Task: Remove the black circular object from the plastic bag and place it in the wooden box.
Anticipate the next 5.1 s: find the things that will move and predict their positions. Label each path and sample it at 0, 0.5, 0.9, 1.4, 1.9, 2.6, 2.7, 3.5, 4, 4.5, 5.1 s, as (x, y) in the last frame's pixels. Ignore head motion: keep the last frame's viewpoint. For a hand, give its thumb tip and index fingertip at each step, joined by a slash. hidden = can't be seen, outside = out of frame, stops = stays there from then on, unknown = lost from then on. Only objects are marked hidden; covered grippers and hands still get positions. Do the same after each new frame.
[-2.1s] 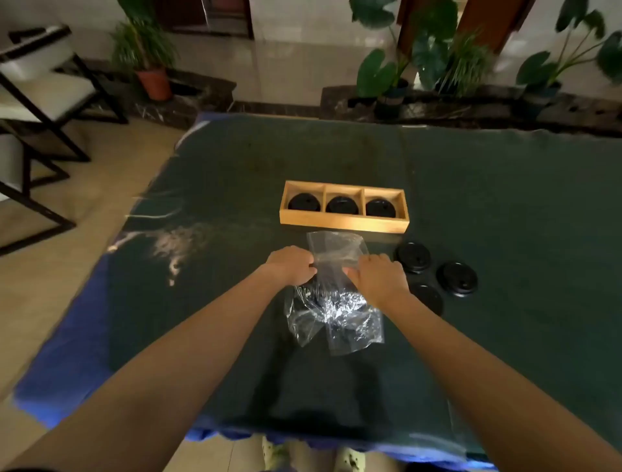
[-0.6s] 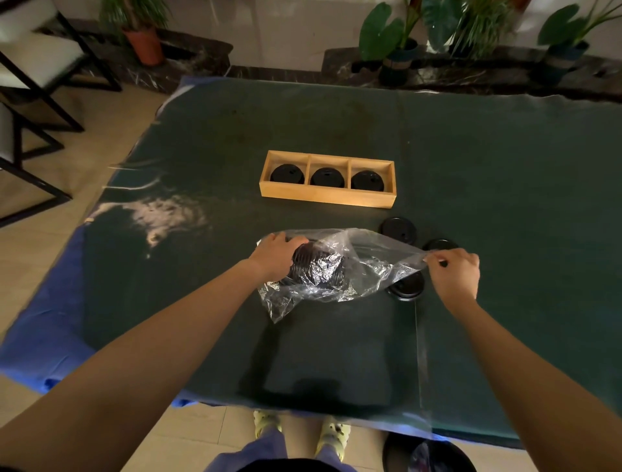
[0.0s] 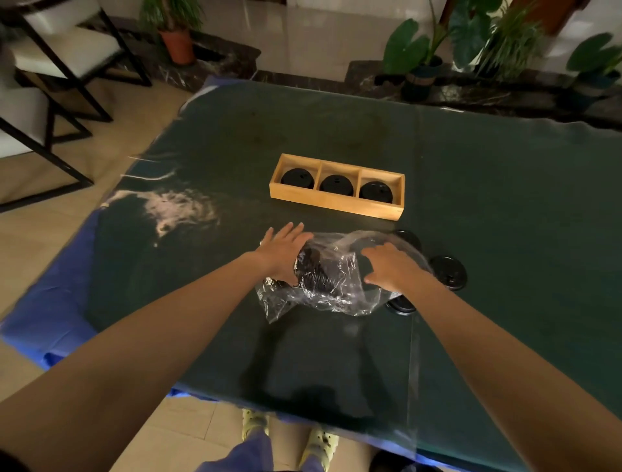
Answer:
clear plastic bag: (338, 274) (331, 276) (329, 278) (331, 276) (331, 277) (329, 246) (325, 240) (319, 268) (333, 269) (327, 270) (330, 277)
stack of black cup lids: (328, 273) (326, 267) (328, 269) (329, 269) (371, 262) (301, 150) (297, 156) (290, 171) (296, 172) stops
stack of black cup lids: (307, 266) hidden hidden hidden (308, 264) (321, 262) (321, 262) (318, 259) (314, 260) (314, 263) (308, 263)
left hand: (294, 282)/(311, 233) (307, 284)/(313, 237) (309, 280)/(315, 237) (309, 282)/(315, 239) (307, 284)/(314, 240) (308, 264)/(319, 239) (308, 259)/(318, 237) (309, 272)/(318, 232) (309, 277)/(315, 234) stops
right hand: (364, 278)/(360, 250) (329, 289)/(333, 238) (326, 289)/(335, 243) (331, 293)/(334, 247) (361, 285)/(375, 235) (291, 153)/(310, 133) (286, 158)/(307, 140) (284, 184)/(297, 154) (322, 146)/(318, 146) (378, 272)/(368, 275) (345, 292)/(339, 257)

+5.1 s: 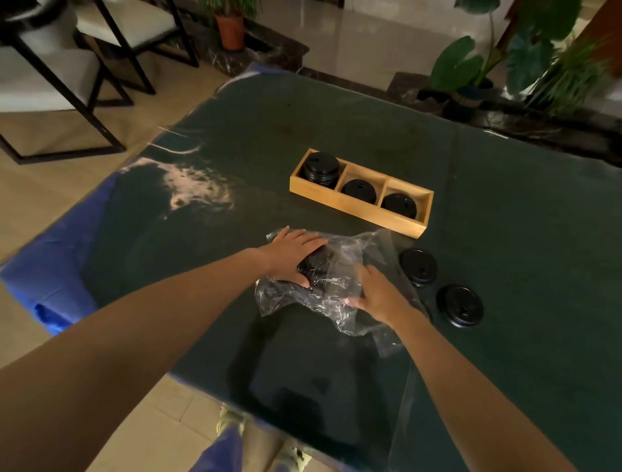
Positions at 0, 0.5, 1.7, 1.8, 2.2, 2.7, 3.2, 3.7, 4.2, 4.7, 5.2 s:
clear plastic bag: (335, 284) (333, 279) (331, 284) (333, 285) (346, 292) (346, 289) (347, 281) (349, 272) (359, 265) (351, 268) (344, 272)
stack of black cup lids: (315, 265) (317, 261) (326, 266) (328, 272) (343, 283) (342, 284) (340, 277) (376, 262) (392, 146) (365, 176) (359, 180)
stack of black cup lids: hidden hidden hidden hidden hidden hidden hidden hidden hidden (321, 251) (308, 259)
left hand: (310, 283)/(325, 235) (308, 275)/(319, 232) (307, 280)/(324, 239) (308, 281)/(327, 242) (319, 290)/(337, 257) (322, 290)/(337, 257) (318, 276)/(331, 244) (319, 268)/(328, 246) (328, 262)/(331, 240) (334, 258)/(332, 220) (311, 289)/(321, 237)
right hand: (348, 302)/(349, 265) (311, 285)/(336, 225) (326, 275)/(328, 255) (318, 284)/(335, 252) (335, 296)/(348, 274) (341, 278)/(354, 277) (335, 276)/(342, 270) (375, 268)/(382, 253) (396, 145)/(405, 148) (371, 165)/(383, 186) (363, 180)/(371, 167)

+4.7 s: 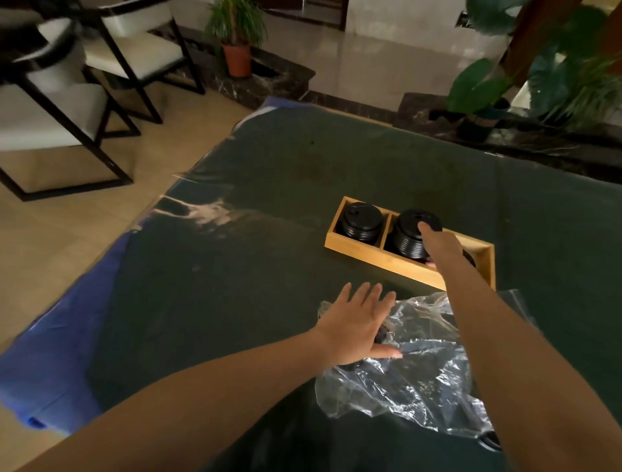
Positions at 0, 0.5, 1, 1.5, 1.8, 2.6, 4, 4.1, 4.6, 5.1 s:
clear plastic bag: (420, 365) (412, 370) (411, 366) (415, 373) (402, 370) (419, 374) (388, 394) stops
stack of black cup lids: (377, 338) (362, 349) (357, 352) (353, 357) (349, 356) (349, 365) (439, 405) (440, 407) (449, 423) (436, 404)
left hand: (396, 351)/(385, 295) (371, 394)/(374, 318) (350, 386)/(369, 322) (352, 390)/(377, 311) (345, 390)/(372, 303) (343, 404)/(378, 313) (347, 422)/(385, 355) stops
right hand: (422, 221)/(433, 242) (413, 238)/(419, 220) (509, 270)/(493, 262) (388, 380)/(386, 336) (348, 377)/(364, 313) (349, 378)/(340, 339) (406, 425)/(429, 378) (405, 425)/(427, 378) (420, 450)/(454, 398) (403, 421)/(434, 373)

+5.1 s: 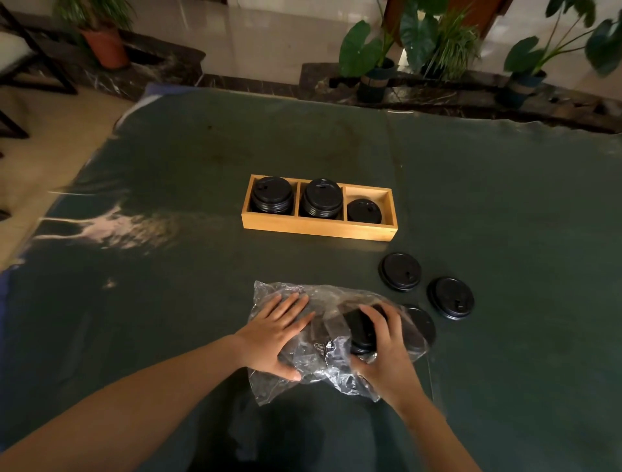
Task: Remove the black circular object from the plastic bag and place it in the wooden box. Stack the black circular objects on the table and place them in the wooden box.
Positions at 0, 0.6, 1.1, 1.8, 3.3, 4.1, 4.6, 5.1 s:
clear plastic bag: (328, 339) (321, 337) (324, 339) (344, 344) (345, 336) (343, 332) (341, 350) (341, 350)
stack of black cup lids: (363, 331) (346, 329) (354, 321) (435, 199) (364, 204) (375, 202) stops
left hand: (301, 374)/(315, 307) (299, 373)/(312, 305) (299, 373)/(312, 306) (289, 341)/(318, 306) (323, 310)/(320, 281) (325, 310)/(324, 281) (385, 253)/(385, 251) (411, 288)/(406, 248)
right hand: (341, 354)/(357, 306) (328, 350)/(334, 306) (339, 360)/(347, 303) (414, 223)/(447, 181) (359, 213)/(359, 194) (419, 218)/(417, 210) (447, 306)/(461, 277) (444, 308)/(466, 275)

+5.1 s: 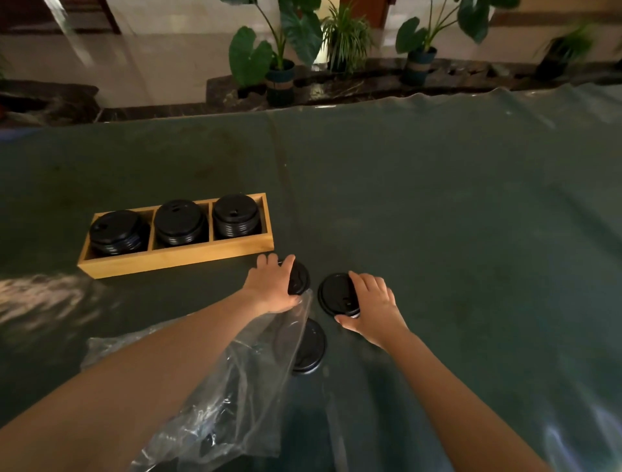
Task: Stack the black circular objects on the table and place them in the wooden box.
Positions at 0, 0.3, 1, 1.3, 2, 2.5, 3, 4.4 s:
black cup lid: (291, 277) (301, 285) (304, 355) (296, 357) (288, 343) (189, 232) (172, 209) (161, 217)
black cup lid: (340, 295) (348, 288) (306, 334) (295, 347) (286, 334) (186, 224) (169, 202) (159, 210)
black cup lid: (300, 345) (300, 345) (302, 365) (298, 366) (292, 351) (199, 239) (180, 217) (164, 224)
left hand: (301, 298)/(291, 254) (313, 304)/(298, 259) (313, 385)/(278, 311) (300, 352)/(286, 330) (283, 339)/(271, 324) (183, 228)/(163, 215) (161, 209)/(149, 198) (136, 265)/(119, 244)
right hand: (335, 312)/(353, 268) (338, 305)/(362, 266) (302, 362)/(316, 305) (291, 380)/(300, 319) (289, 361)/(299, 312) (194, 255)/(205, 202) (173, 224)/(182, 188) (163, 291)/(175, 287)

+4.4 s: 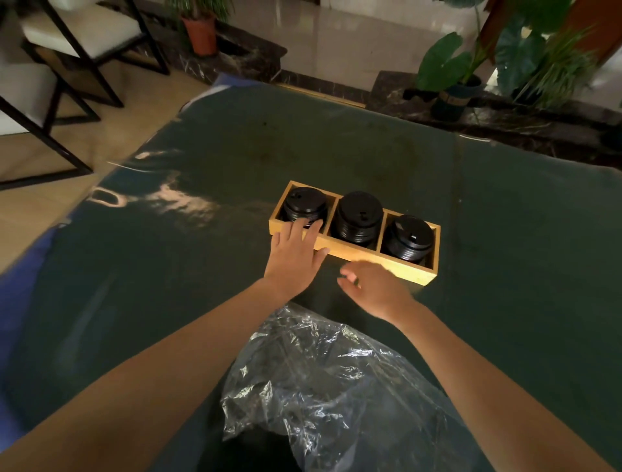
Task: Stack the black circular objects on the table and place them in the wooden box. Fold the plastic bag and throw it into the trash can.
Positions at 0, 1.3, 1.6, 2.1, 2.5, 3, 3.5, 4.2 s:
clear plastic bag: (335, 394) (387, 198) (420, 175) (425, 128) (441, 141) (417, 185) (366, 215) (391, 165)
left hand: (322, 247)/(313, 221) (316, 122)/(336, 146) (363, 153)/(375, 148) (341, 85)/(359, 60) (319, 84)/(349, 51) (279, 65)/(321, 20) (286, 23)/(254, 44) outside
right hand: (335, 281)/(339, 279) (498, 158)/(459, 159) (574, 128)/(520, 125) (527, 159)/(505, 154) (535, 155)/(529, 142) (562, 172)/(572, 134) (491, 185)/(463, 173) (459, 136)/(441, 103)

